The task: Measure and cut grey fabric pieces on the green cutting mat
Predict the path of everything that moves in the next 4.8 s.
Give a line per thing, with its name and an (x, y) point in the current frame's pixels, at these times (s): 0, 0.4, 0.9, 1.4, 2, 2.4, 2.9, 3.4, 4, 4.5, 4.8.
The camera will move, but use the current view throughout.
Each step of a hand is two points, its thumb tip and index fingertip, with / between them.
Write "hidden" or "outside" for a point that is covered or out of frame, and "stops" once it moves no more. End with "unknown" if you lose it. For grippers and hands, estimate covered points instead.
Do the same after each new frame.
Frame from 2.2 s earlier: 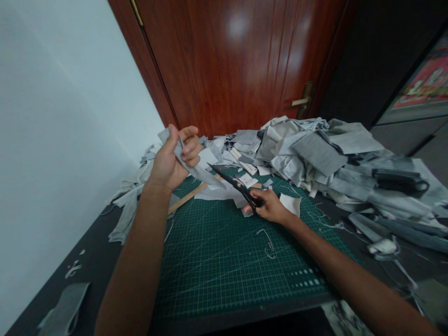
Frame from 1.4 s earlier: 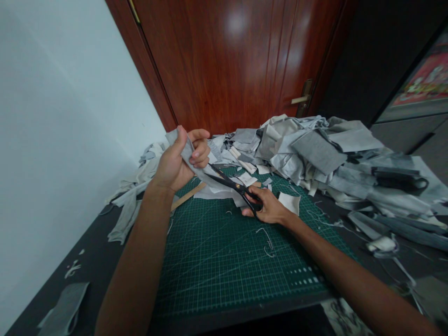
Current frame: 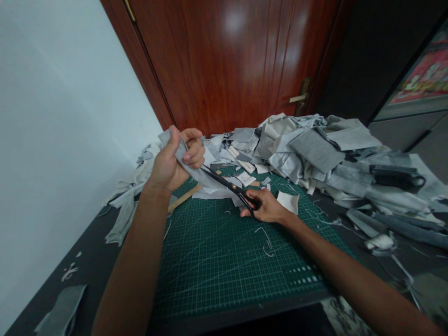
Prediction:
light grey fabric strip: (189, 166) (188, 165) (188, 161) (189, 160) (196, 159) (197, 166) (198, 161) (205, 163) (208, 166) (210, 169) (211, 170)
left hand: (173, 125)/(200, 136) (169, 124)/(194, 135) (164, 116)/(188, 126) (164, 116)/(189, 126) (176, 114)/(204, 129) (176, 116)/(202, 131) (191, 120)/(196, 128) (196, 123)/(202, 132) (193, 120)/(199, 134) (200, 129)/(204, 135) (193, 129)/(201, 135)

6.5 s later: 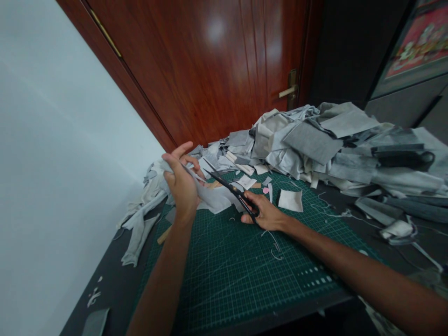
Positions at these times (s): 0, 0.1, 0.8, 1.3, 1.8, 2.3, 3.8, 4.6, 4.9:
black tailor's scissors: (234, 190) (236, 189) (232, 205) (236, 198) (240, 192) (241, 189) stops
light grey fabric strip: (198, 186) (198, 189) (204, 166) (217, 173) (226, 176) stops
left hand: (163, 151)/(192, 146) (162, 149)/(192, 148) (205, 158)/(202, 148) (219, 164)/(214, 161) (230, 168)/(223, 162) (234, 170)/(228, 163) (231, 167)/(224, 161) stops
right hand: (238, 221)/(249, 210) (238, 219)/(249, 209) (240, 223)/(236, 225) (242, 220)/(237, 219) (243, 213)/(238, 214) (245, 210)/(240, 210) (242, 211)/(241, 212) (237, 213)/(244, 211) (238, 210)/(243, 209)

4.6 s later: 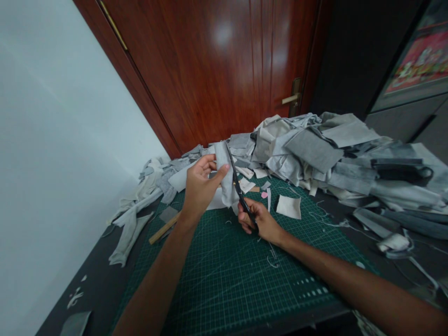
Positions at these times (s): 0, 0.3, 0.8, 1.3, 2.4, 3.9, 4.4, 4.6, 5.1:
black tailor's scissors: (239, 190) (240, 188) (248, 184) (257, 176) (248, 191) (246, 204) stops
light grey fabric strip: (226, 176) (226, 177) (224, 183) (221, 223) (232, 224) (214, 216) stops
left hand: (229, 167)/(224, 160) (229, 166)/(224, 160) (228, 165)/(218, 161) (237, 214)/(237, 203) (238, 211)/(241, 220) (228, 207)/(226, 204) unknown
right hand: (236, 216)/(242, 215) (236, 213)/(241, 213) (244, 202)/(244, 206) (249, 191)/(255, 192) (239, 220)/(248, 211) (261, 218)/(261, 209) (259, 219)/(260, 209) stops

